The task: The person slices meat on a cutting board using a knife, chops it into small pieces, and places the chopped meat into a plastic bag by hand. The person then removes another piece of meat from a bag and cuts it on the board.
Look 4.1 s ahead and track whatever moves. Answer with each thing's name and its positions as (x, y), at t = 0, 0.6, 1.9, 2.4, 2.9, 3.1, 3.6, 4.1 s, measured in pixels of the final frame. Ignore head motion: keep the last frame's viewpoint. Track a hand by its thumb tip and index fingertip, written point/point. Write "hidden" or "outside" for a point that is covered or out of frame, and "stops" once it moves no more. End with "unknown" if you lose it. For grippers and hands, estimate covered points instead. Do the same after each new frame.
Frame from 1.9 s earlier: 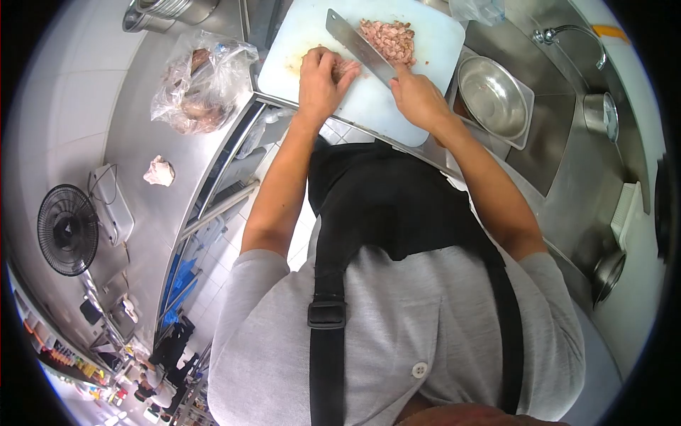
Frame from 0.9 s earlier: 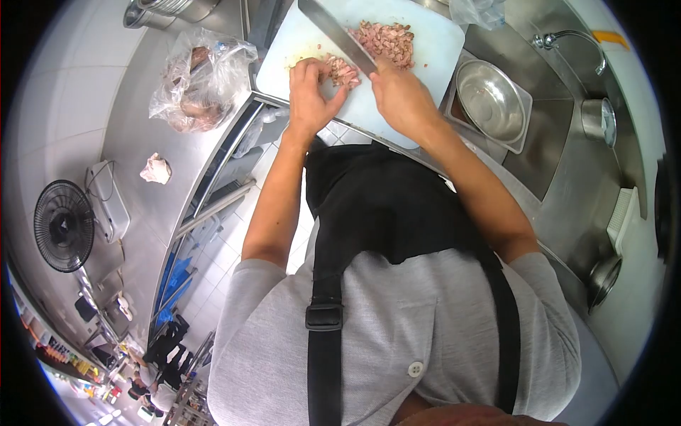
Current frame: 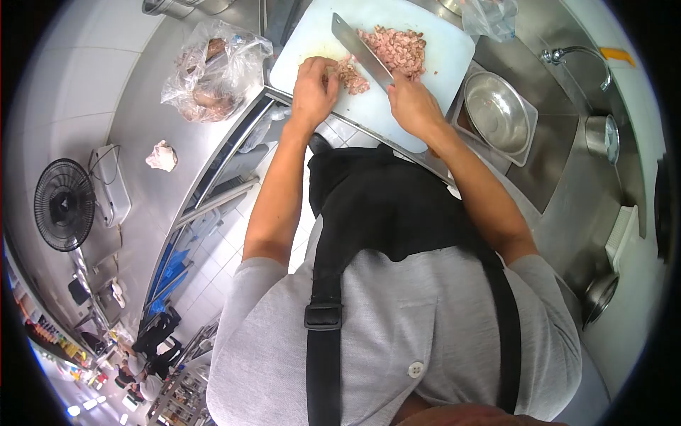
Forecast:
steel cleaver with wooden handle: (367, 58) (353, 57) (351, 60) (348, 56) (353, 53) (349, 59) (336, 68) (398, 52)
left hand: (336, 75)/(334, 65) (336, 78)/(334, 73) (344, 87)/(335, 79) (336, 89)/(332, 80) (352, 92)/(341, 74) (344, 95)/(336, 83) (331, 97)/(327, 93) (357, 87)/(332, 55)
right hand: (391, 88)/(397, 84) (378, 84)/(385, 80) (377, 90)/(383, 86) (379, 89)/(382, 85) (381, 85)/(387, 80) (379, 88)/(383, 84) (366, 95)/(371, 92) (407, 74)/(406, 83)

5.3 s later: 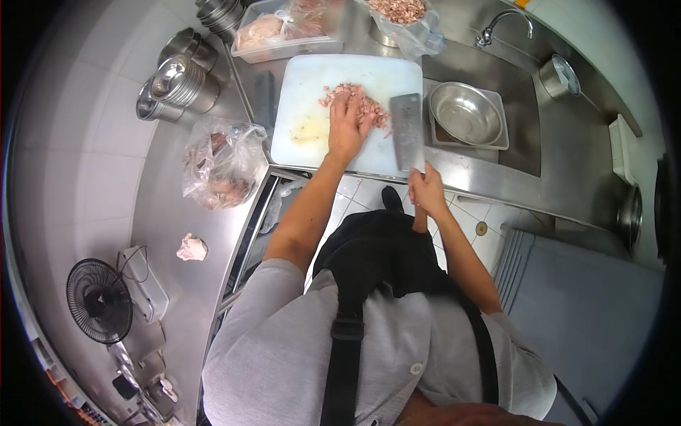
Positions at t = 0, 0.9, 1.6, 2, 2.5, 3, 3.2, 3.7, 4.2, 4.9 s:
steel cleaver with wooden handle: (410, 143) (438, 30) (469, 76) (410, 81) (400, 116) (357, 126) (310, 137) (428, 11) (484, 69) (472, 60)
pile of chopped meat: (360, 108) outside (415, 5) (415, 5) (338, 113) (338, 121) (295, 126) outside (397, 5) (397, 5)
left hand: (378, 122)/(359, 91) outside outside (315, 82)/(312, 80) (355, 125)/(311, 88) (347, 121)/(322, 103) (302, 116)/(286, 114) outside outside (398, 26)/(399, 30)
right hand: (411, 170)/(411, 173) (443, 42)/(447, 49) (481, 105)/(478, 107) (420, 115)/(422, 99) (404, 149)/(405, 148) (362, 158)/(368, 161) (323, 163)/(332, 164) (426, 31)/(432, 41) (485, 94)/(481, 95) (475, 89)/(472, 90)

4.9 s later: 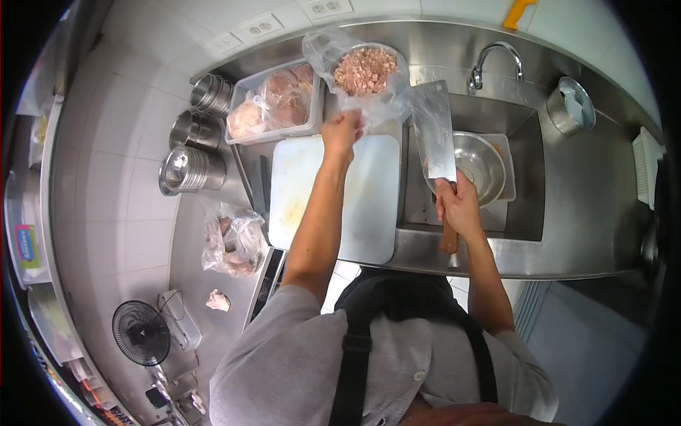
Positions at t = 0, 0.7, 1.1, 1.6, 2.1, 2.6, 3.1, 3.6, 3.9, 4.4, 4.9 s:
steel cleaver with wooden handle: (436, 142) (415, 93) (367, 163) (331, 192) (339, 184) (336, 185) (341, 184) (342, 178) stops
clear plastic bag of meat strips: (233, 241) (233, 241) (233, 241) (229, 244) (228, 244) (257, 223) (236, 240) (246, 239) (245, 236) (242, 236) (236, 235)
left hand: (356, 110)/(358, 116) (397, 130)/(399, 102) (276, 200)/(270, 188) (208, 258)/(204, 255) (223, 264)/(219, 255) (240, 214)/(235, 205) (227, 267)/(231, 258) (235, 265)/(233, 255) (244, 266)/(244, 255) (247, 261)/(238, 243) (234, 253)/(231, 245)
right hand: (438, 181)/(436, 182) (418, 127)/(421, 129) (384, 197)/(386, 199) (349, 215)/(355, 205) (350, 214)/(361, 200) (346, 213)/(355, 207) (348, 212)/(360, 201) (349, 208)/(362, 196) stops

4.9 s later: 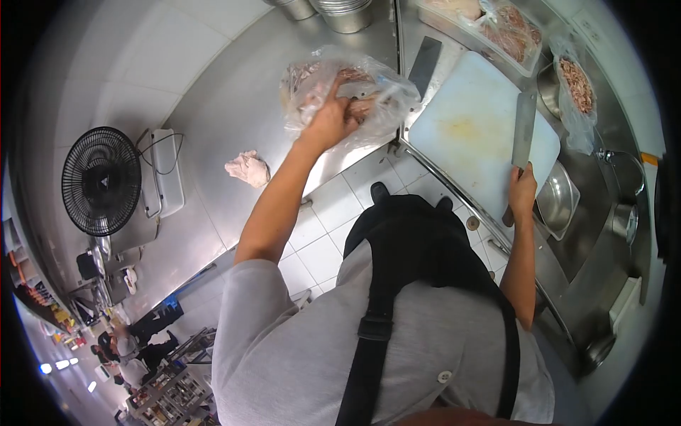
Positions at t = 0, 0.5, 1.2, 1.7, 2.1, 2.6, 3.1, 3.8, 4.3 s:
steel cleaver with wooden handle: (524, 138) (523, 137) (549, 160) (555, 176) (548, 180) (554, 149) (554, 164) (544, 152) (540, 144)
long strip of cooked meat: (332, 98) (304, 11) (513, 118) (491, 138) (489, 138) (477, 131) stops
left hand: (352, 120)/(351, 107) (327, 34)/(322, 32) (524, 134)/(532, 125) (517, 167)/(526, 146) (517, 166)/(523, 146) (509, 160)/(514, 142) (534, 151)/(538, 147) (530, 153)/(531, 151) (523, 150)/(524, 147)
right hand: (515, 167)/(524, 163) (518, 167)/(522, 162) (547, 188)/(546, 190) (558, 209)/(556, 212) (550, 217)/(550, 219) (554, 185)/(553, 184) (554, 196)/(554, 197) (546, 186)/(545, 186) (544, 174)/(543, 172)

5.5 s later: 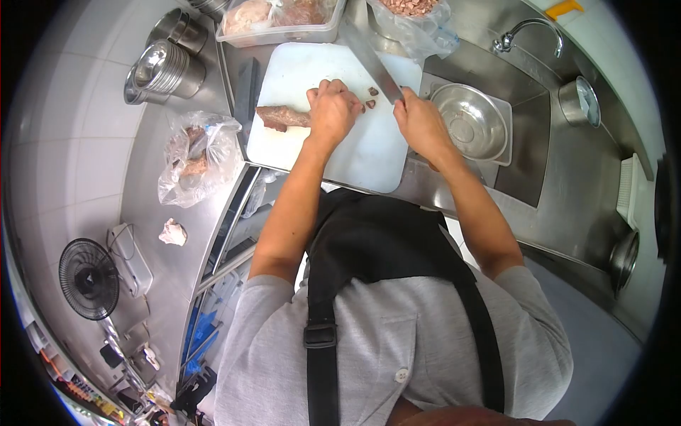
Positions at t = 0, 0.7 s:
steel cleaver with wooden handle: (377, 70) (400, 69)
left hand: (358, 107)/(357, 103) (355, 135)/(350, 126)
right hand: (397, 101)/(403, 98) (413, 100)/(418, 96)

